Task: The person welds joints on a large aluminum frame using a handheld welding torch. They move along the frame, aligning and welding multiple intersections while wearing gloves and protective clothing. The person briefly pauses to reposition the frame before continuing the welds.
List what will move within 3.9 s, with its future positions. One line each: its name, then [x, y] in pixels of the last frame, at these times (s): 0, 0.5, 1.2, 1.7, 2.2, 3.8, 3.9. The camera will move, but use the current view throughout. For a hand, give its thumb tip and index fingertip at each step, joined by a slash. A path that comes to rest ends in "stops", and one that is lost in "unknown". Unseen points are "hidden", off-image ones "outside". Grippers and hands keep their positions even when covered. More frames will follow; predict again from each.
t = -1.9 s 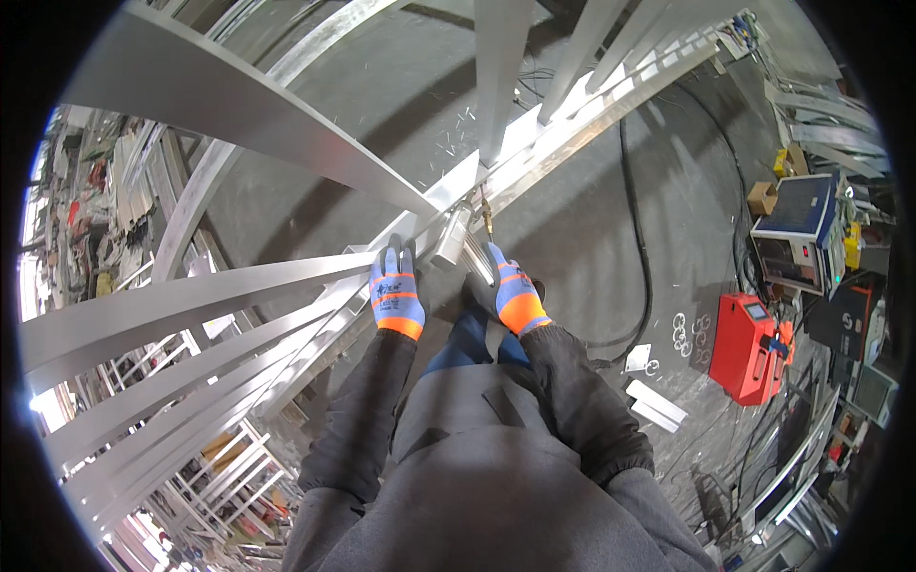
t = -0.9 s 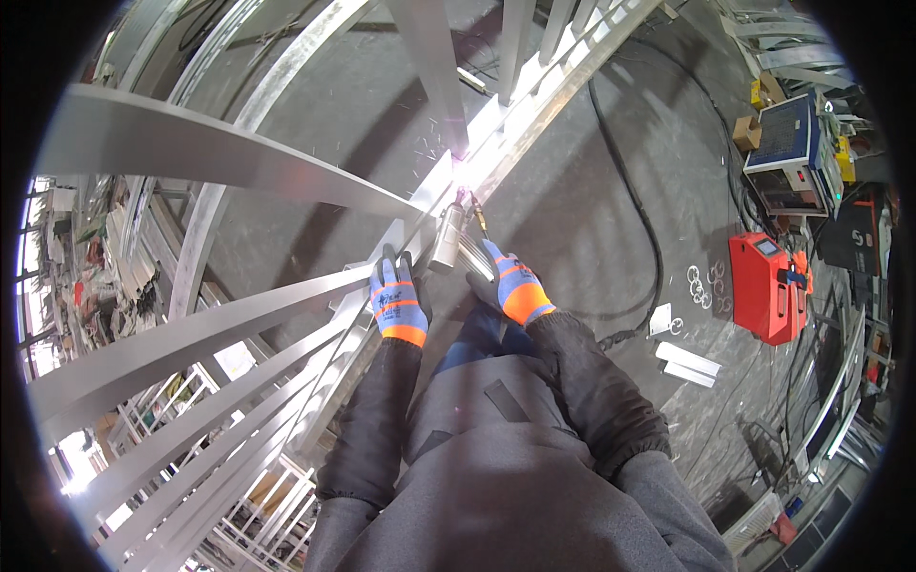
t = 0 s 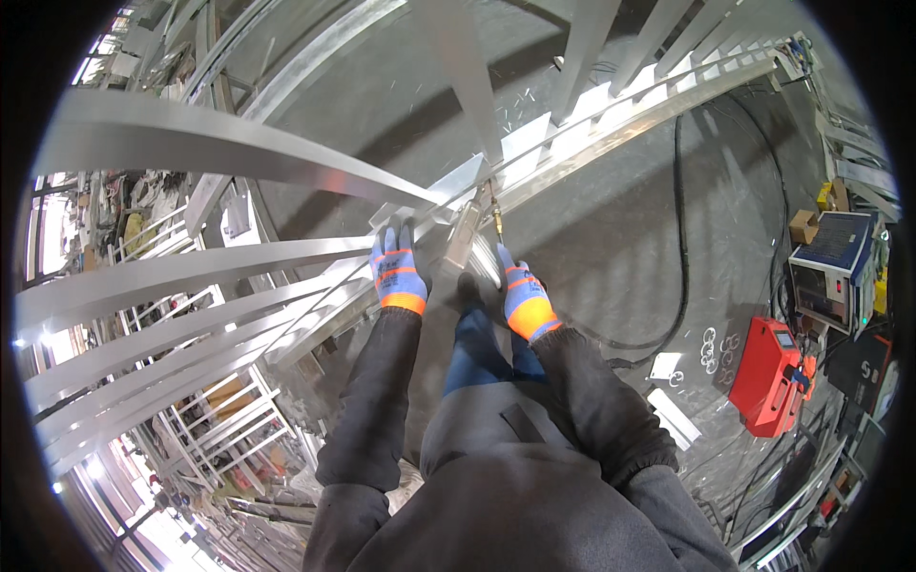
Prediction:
handheld welding torch: [475, 240] [473, 235] [477, 241] [503, 255] [530, 283] [422, 268] [422, 268]
left hand: [413, 268]/[403, 224] [409, 268]/[408, 224] [407, 267]/[410, 226] [428, 293]/[424, 255] [420, 263]/[425, 250] [323, 327]/[303, 298] [323, 327]/[304, 298]
right hand: [492, 288]/[501, 249] [474, 279]/[497, 244] [483, 287]/[500, 246] [510, 302]/[520, 262] [531, 326]/[542, 299] [428, 307]/[446, 275] [428, 307]/[446, 274]

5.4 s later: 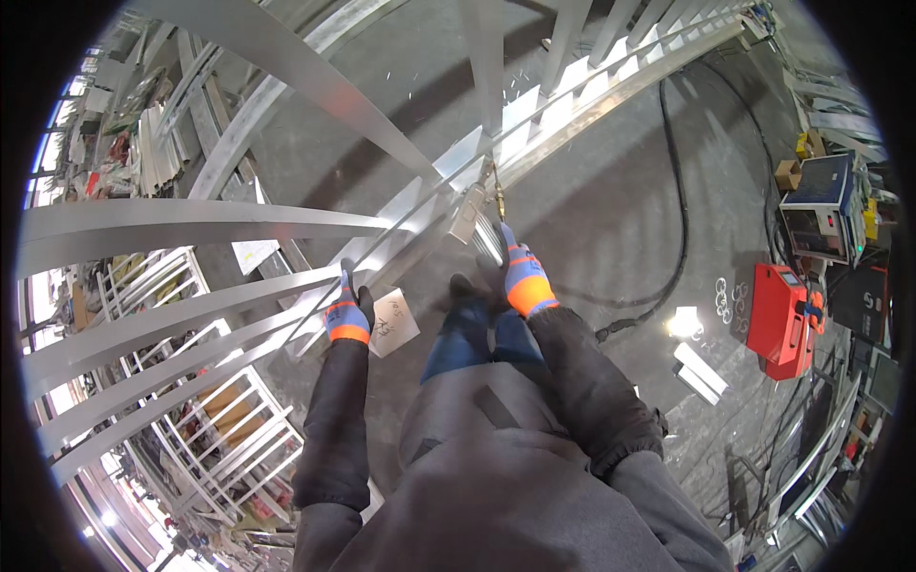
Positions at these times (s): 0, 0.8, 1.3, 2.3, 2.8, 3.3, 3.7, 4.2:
handheld welding torch: [478, 222] [433, 256] [428, 251] [438, 254] [398, 308] [389, 286] [385, 288] [384, 295]
left hand: [360, 293]/[340, 261] [369, 289]/[351, 260] [370, 288]/[353, 258] [372, 289]/[355, 253] [342, 333]/[317, 301] [339, 330]/[316, 300] stops
right hand: [481, 263]/[502, 227] [472, 297]/[459, 255] [435, 288]/[455, 252] [470, 297]/[465, 259] [414, 343]/[424, 309] [413, 326]/[413, 290] [397, 322]/[412, 287] [387, 329]/[407, 299]

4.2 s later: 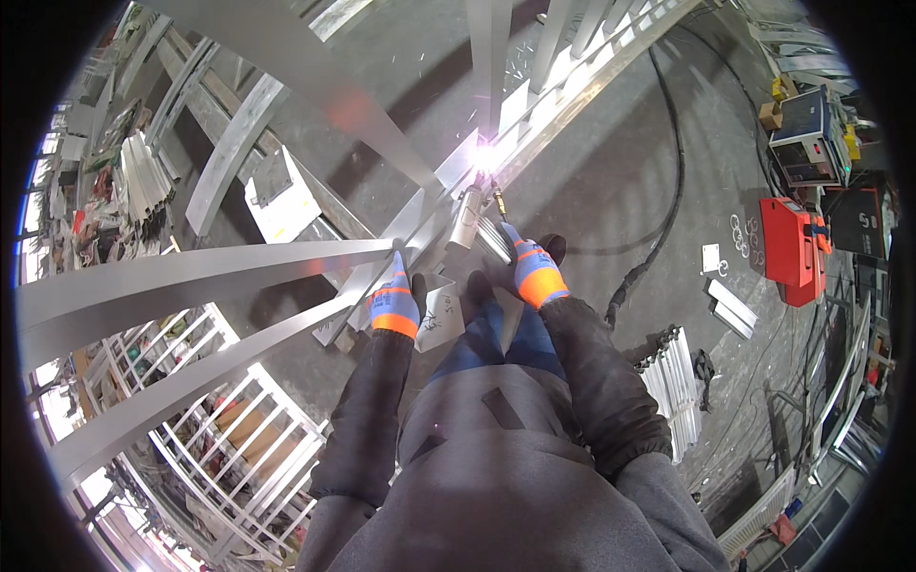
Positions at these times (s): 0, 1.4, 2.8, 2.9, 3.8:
handheld welding torch: [478, 225] [446, 279] [425, 278] [424, 274] [423, 270]
left hand: [414, 281]/[390, 241] [356, 387]/[354, 387] [161, 442]/[136, 351] [136, 439]/[119, 335] [137, 397]/[120, 339]
right hand: [487, 261]/[501, 228] [468, 317]/[470, 281] [439, 316]/[452, 276] [441, 309]/[453, 272] [437, 308]/[452, 271]

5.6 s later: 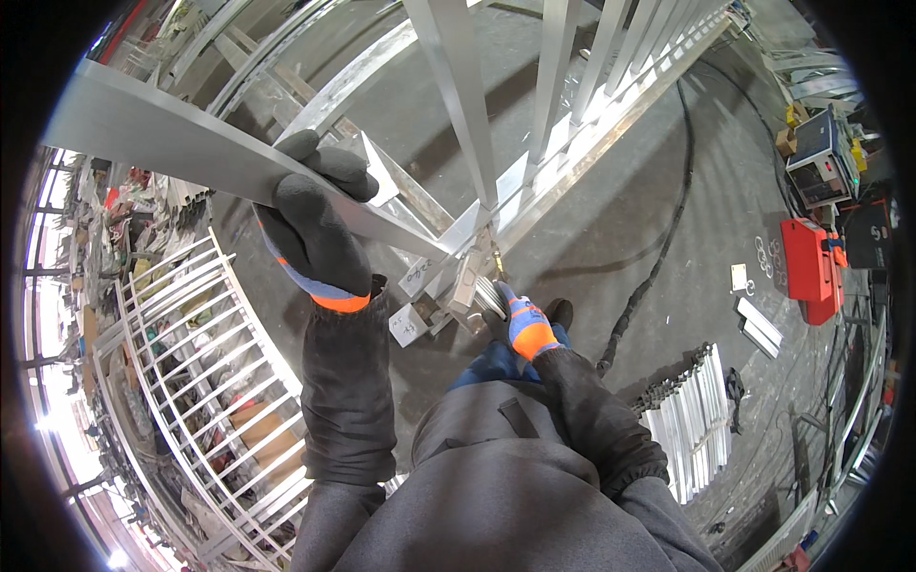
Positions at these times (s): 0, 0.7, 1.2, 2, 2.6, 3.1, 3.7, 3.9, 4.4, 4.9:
handheld welding torch: [475, 283] [476, 288] [483, 288] [586, 334] [647, 303] [665, 324] [680, 321] [683, 306] [688, 266] [691, 223]
left hand: [281, 181]/[308, 137] [290, 186]/[308, 140] [290, 187]/[308, 138] [412, 276]/[406, 268] [403, 282]/[399, 275] [556, 315]/[553, 308] [746, 177]/[747, 164] [840, 144]/[847, 130] [851, 168]/[845, 138] [592, 275]/[572, 262]
right hand: [491, 316]/[502, 285] [493, 318]/[503, 282] [496, 322]/[508, 286] [589, 369]/[601, 356] [639, 322]/[642, 325] [661, 336]/[669, 335] [677, 325]/[678, 327] [693, 305]/[694, 308] [718, 255]/[717, 258] [684, 244]/[687, 244]

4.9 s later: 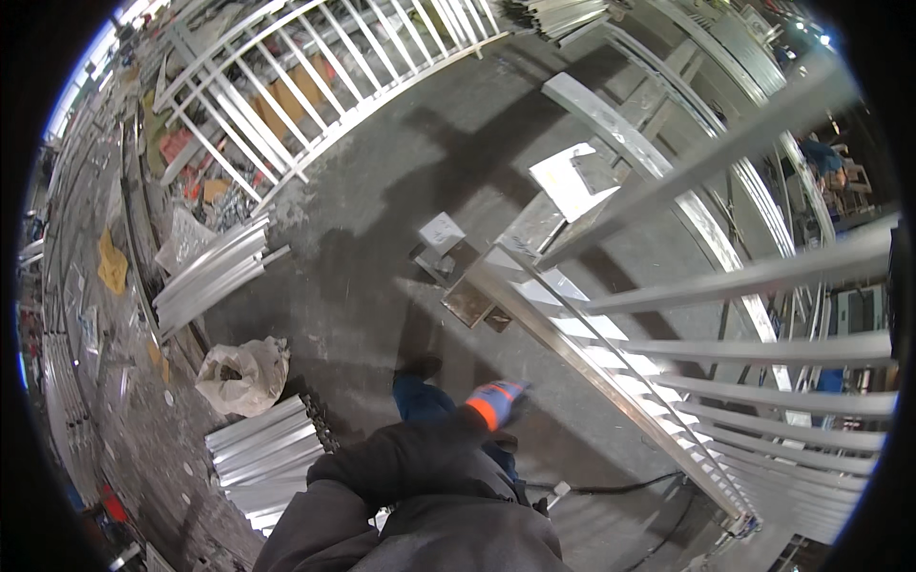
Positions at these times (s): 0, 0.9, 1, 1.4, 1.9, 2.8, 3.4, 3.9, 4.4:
handheld welding torch: [555, 496] [498, 523] [497, 538] [506, 550] outside outside [764, 499] [762, 488] [756, 503]
left hand: [523, 407]/[530, 386] [514, 375]/[508, 377] [544, 400]/[539, 400] [615, 478]/[611, 475] [670, 496]/[664, 493] [685, 524]/[681, 523] [686, 535]/[679, 536] [673, 547]/[668, 544] [643, 542]/[643, 535]
right hand: [536, 492]/[534, 495] [496, 519]/[485, 515] [500, 536]/[490, 534] [521, 548]/[511, 546] [619, 561]/[611, 557] outside [753, 508]/[752, 508] [753, 492]/[756, 494] [771, 523]/[772, 519]

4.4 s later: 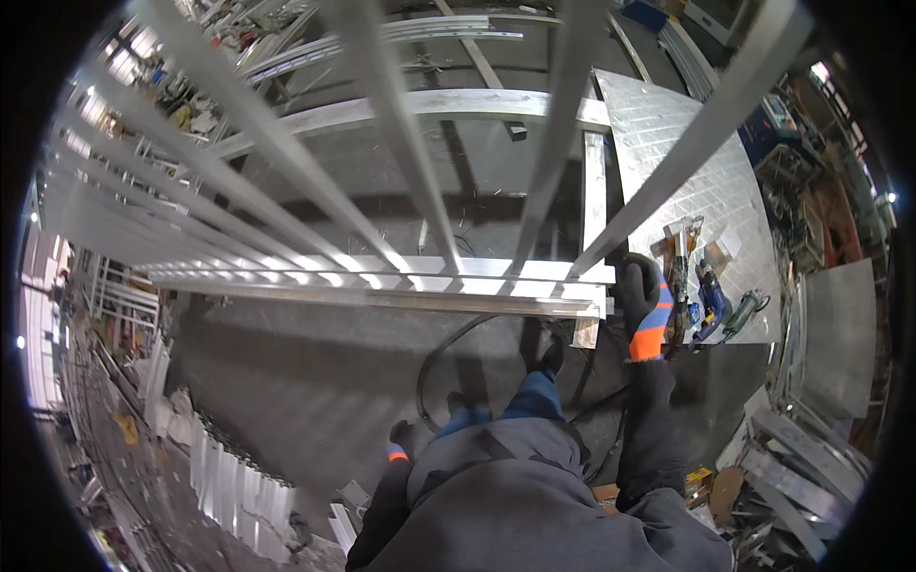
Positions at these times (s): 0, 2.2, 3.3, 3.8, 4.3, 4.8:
large aluminum railing frame: [243, 193] [200, 125] [299, 41] [290, 150] [317, 212] [353, 199]
left hand: [393, 425]/[401, 417] [123, 102]/[128, 104] [125, 102]/[119, 100] [121, 229]/[128, 213] [244, 316]/[255, 318] [244, 306]/[252, 308]

